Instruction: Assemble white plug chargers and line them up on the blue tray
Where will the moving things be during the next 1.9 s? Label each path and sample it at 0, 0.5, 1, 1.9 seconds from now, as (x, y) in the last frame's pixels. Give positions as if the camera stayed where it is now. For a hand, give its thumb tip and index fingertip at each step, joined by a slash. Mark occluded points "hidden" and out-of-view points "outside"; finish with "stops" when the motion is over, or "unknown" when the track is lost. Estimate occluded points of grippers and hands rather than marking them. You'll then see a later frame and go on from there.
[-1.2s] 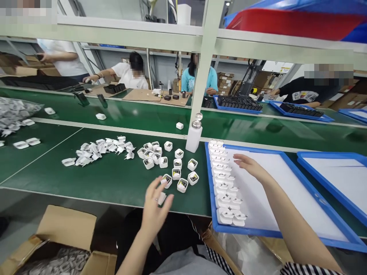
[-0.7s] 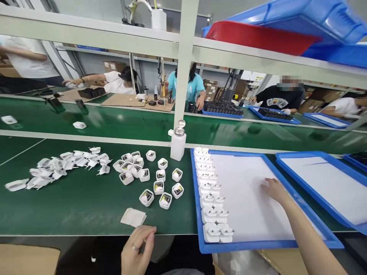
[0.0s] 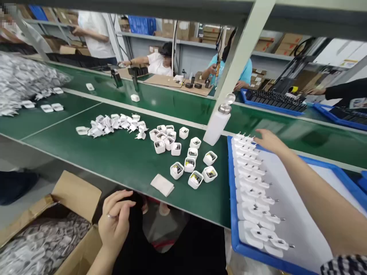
white charger case with circuit board: hidden hidden (238, 118) (152, 135)
left hand: (128, 203)/(136, 203) (143, 167)/(144, 168) (147, 166)/(146, 169) (132, 169)/(139, 170)
right hand: (253, 137)/(252, 132) (236, 125)/(237, 119) (236, 126)/(234, 121) (178, 155)/(177, 145)

